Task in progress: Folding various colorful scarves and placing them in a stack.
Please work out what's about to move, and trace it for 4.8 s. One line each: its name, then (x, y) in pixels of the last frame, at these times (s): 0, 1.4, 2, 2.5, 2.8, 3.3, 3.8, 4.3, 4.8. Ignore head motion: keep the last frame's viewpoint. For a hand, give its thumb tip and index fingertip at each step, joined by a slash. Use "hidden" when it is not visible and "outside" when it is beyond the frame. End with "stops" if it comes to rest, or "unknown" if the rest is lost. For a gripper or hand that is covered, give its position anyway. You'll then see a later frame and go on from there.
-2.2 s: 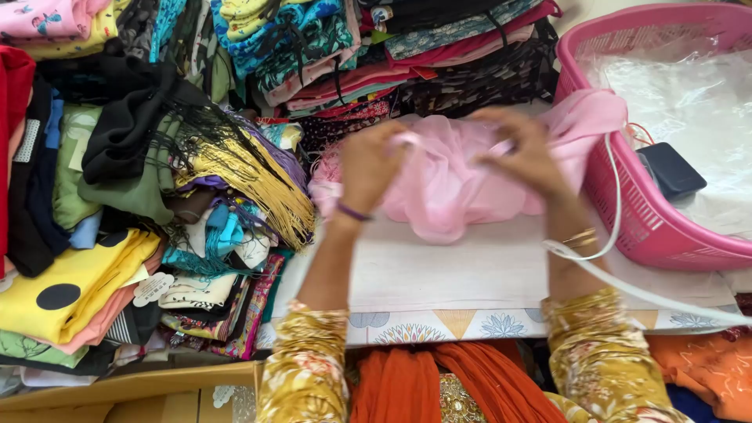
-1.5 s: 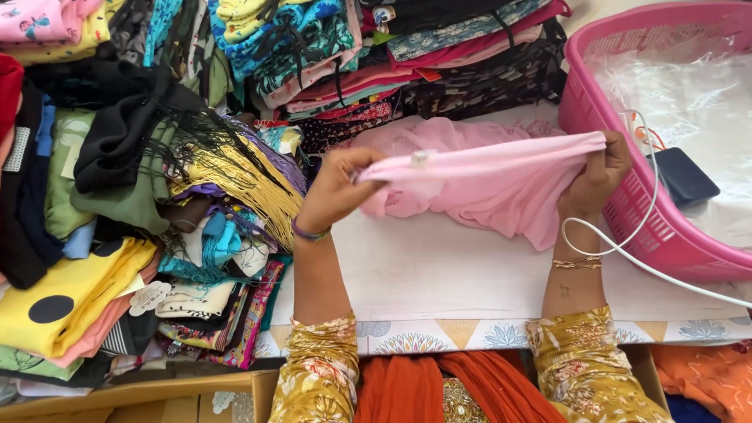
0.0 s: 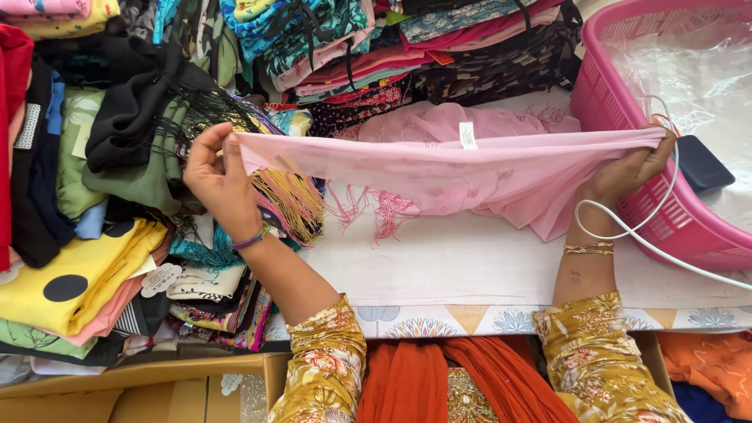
light pink fringed scarf: (452, 172) (472, 165) (461, 164) (463, 166) (467, 166) (468, 167) (459, 165) (471, 152) (431, 161)
left hand: (233, 133)/(230, 125) (445, 176)/(438, 171) (408, 166)/(406, 159) (413, 169)/(419, 155) (429, 171)/(426, 164) (412, 179)/(415, 169) (354, 122)/(357, 118) (467, 187)/(470, 165) (321, 120)/(330, 125)
right hand: (651, 136)/(643, 130) (513, 160)/(511, 146) (486, 159)/(485, 150) (504, 150)/(505, 145) (505, 148)/(509, 145) (528, 137)/(534, 133) (520, 141)/(522, 137) (480, 168)/(476, 169) (519, 141)/(518, 132)

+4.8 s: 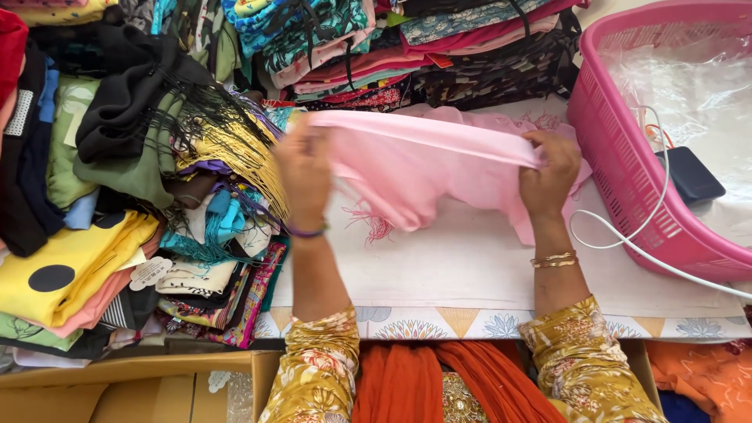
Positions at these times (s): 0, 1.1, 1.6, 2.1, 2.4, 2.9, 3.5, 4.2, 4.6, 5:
light pink fringed scarf: (435, 165) (430, 163) (439, 172) (451, 168) (432, 169) (395, 188) (430, 152) (414, 189) (408, 182) (425, 190)
left hand: (326, 120)/(334, 125) (334, 127)/(348, 133) (365, 148)/(384, 134) (435, 181)/(444, 170) (341, 133)/(350, 121) (159, 176)/(171, 173) (319, 44)/(305, 25) (395, 141)/(396, 139) (335, 123)/(337, 122) (418, 189)/(414, 171)
right hand: (522, 146)/(520, 138) (472, 180)/(475, 174) (478, 172)/(475, 169) (461, 186)/(463, 177) (508, 164)/(498, 156) (527, 181)/(526, 171) (537, 157)/(537, 149) (500, 173)/(498, 169) (530, 175)/(528, 169) (520, 184)/(520, 198)

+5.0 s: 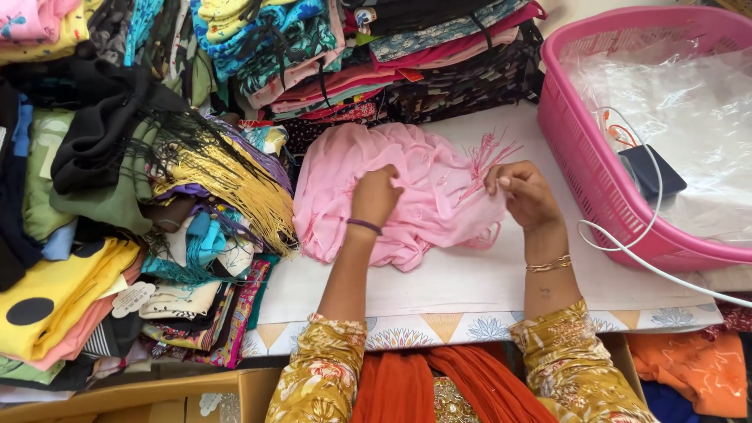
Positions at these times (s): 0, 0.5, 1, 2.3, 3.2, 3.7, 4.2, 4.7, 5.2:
light pink fringed scarf: (411, 194) (397, 195) (406, 192) (380, 169) (329, 200) (327, 256) (344, 205) (372, 142) (405, 123)
left hand: (405, 193)/(400, 176) (354, 191)/(370, 173) (389, 171)/(397, 161) (433, 197)/(430, 190) unknown
right hand: (503, 183)/(505, 196) (439, 198)/(432, 189) (427, 215)/(421, 207) (427, 190)/(434, 183) (422, 252)/(407, 238) (364, 205)/(338, 200) (468, 103)/(465, 80) (574, 103)/(575, 94) (652, 53)/(655, 43)

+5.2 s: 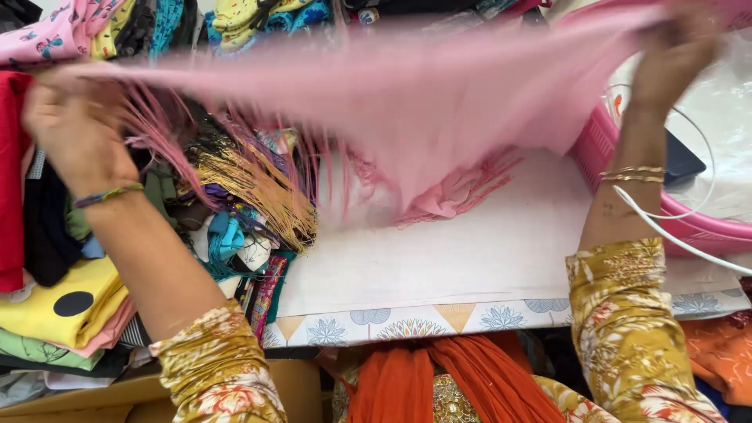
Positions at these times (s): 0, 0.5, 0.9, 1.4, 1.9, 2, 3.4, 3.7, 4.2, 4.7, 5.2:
light pink fringed scarf: (411, 112) (416, 112) (439, 118) (416, 177) (421, 176) (424, 177) (436, 173) (433, 173) (432, 171) (379, 208) (347, 200)
left hand: (73, 77)/(82, 84) (13, 86)/(34, 78) (74, 94)/(90, 96) (265, 125)/(272, 120) (466, 215)/(445, 195) (462, 209)/(448, 206) (462, 210)/(455, 192) (455, 208)/(452, 208) (459, 212)/(453, 208) (182, 164)/(192, 187) (152, 141)/(149, 157)
right hand: (664, 27)/(665, 16) outside/(738, 34) (629, 33)/(635, 27) (517, 147)/(514, 140) (513, 155)/(514, 149) (518, 153)/(523, 149) (539, 145)/(544, 143) (543, 143)/(548, 141) (547, 139)/(554, 137) (431, 279)/(412, 275) (496, 173)/(487, 167)

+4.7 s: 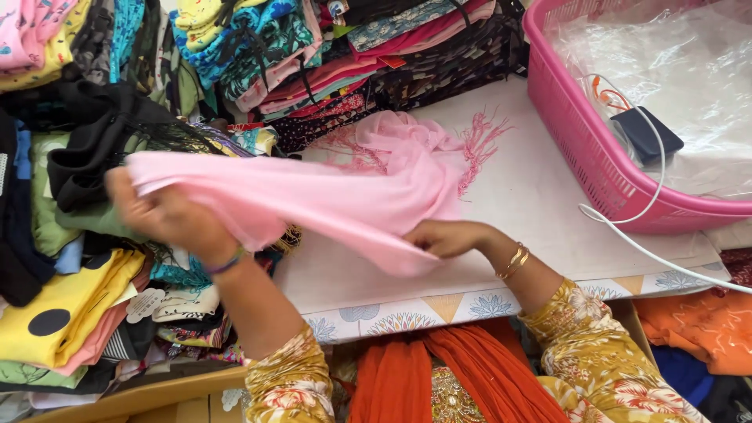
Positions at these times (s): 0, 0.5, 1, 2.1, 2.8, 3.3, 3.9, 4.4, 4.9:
light pink fringed scarf: (358, 197) (326, 191) (328, 101) (387, 197) (419, 185) (434, 188) (424, 196) (422, 189) (418, 157)
left hand: (144, 163)/(158, 187) (109, 140)/(108, 158) (28, 102)/(44, 122) (223, 203)/(211, 200) (392, 118)/(386, 122) (459, 122)/(474, 81) (415, 322)/(432, 279) (470, 303)/(478, 291) (337, 149)/(353, 153)
right hand: (416, 265)/(397, 263) (476, 155)/(467, 149) outside (498, 251)/(491, 240) (455, 267)/(437, 268) (471, 266)/(442, 260) (474, 174)/(469, 169) (473, 177)/(474, 167) (478, 157)/(477, 153)

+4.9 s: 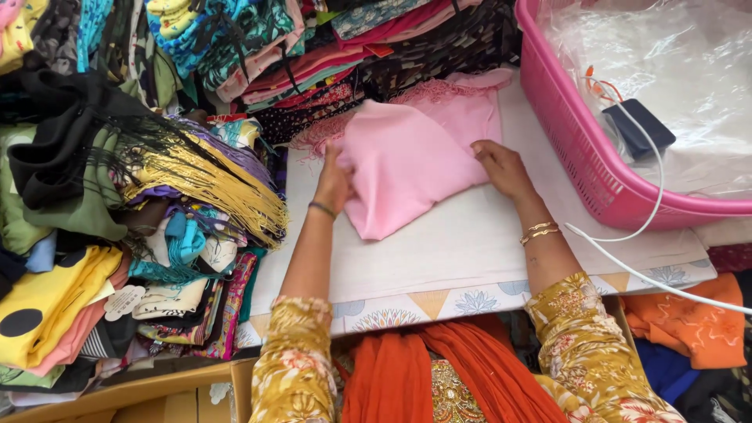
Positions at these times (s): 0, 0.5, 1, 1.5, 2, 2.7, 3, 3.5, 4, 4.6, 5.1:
light pink fringed scarf: (414, 150) (403, 151) (407, 149) (397, 152) (375, 174) (350, 129) (347, 86) (406, 212) (410, 197) (408, 184) (321, 157)
left hand: (330, 142)/(347, 145) (356, 233)/(356, 204) (389, 238)/(373, 205) (307, 203)/(311, 185) (267, 199)/(278, 188) (180, 94)/(197, 87) (174, 54)/(191, 48) (303, 283)/(316, 282) (330, 214)/(318, 193) (349, 221)/(334, 213) (243, 142)/(222, 99)
right hand: (476, 151)/(474, 147) (468, 170)/(463, 162) (417, 202)/(415, 193) (446, 182)/(432, 160) (391, 250)/(387, 174) (478, 79)/(460, 61) (485, 19)/(468, 1) (508, 215)/(490, 209) (497, 184)/(494, 178) (431, 238)/(417, 192) (432, 188)/(426, 177)

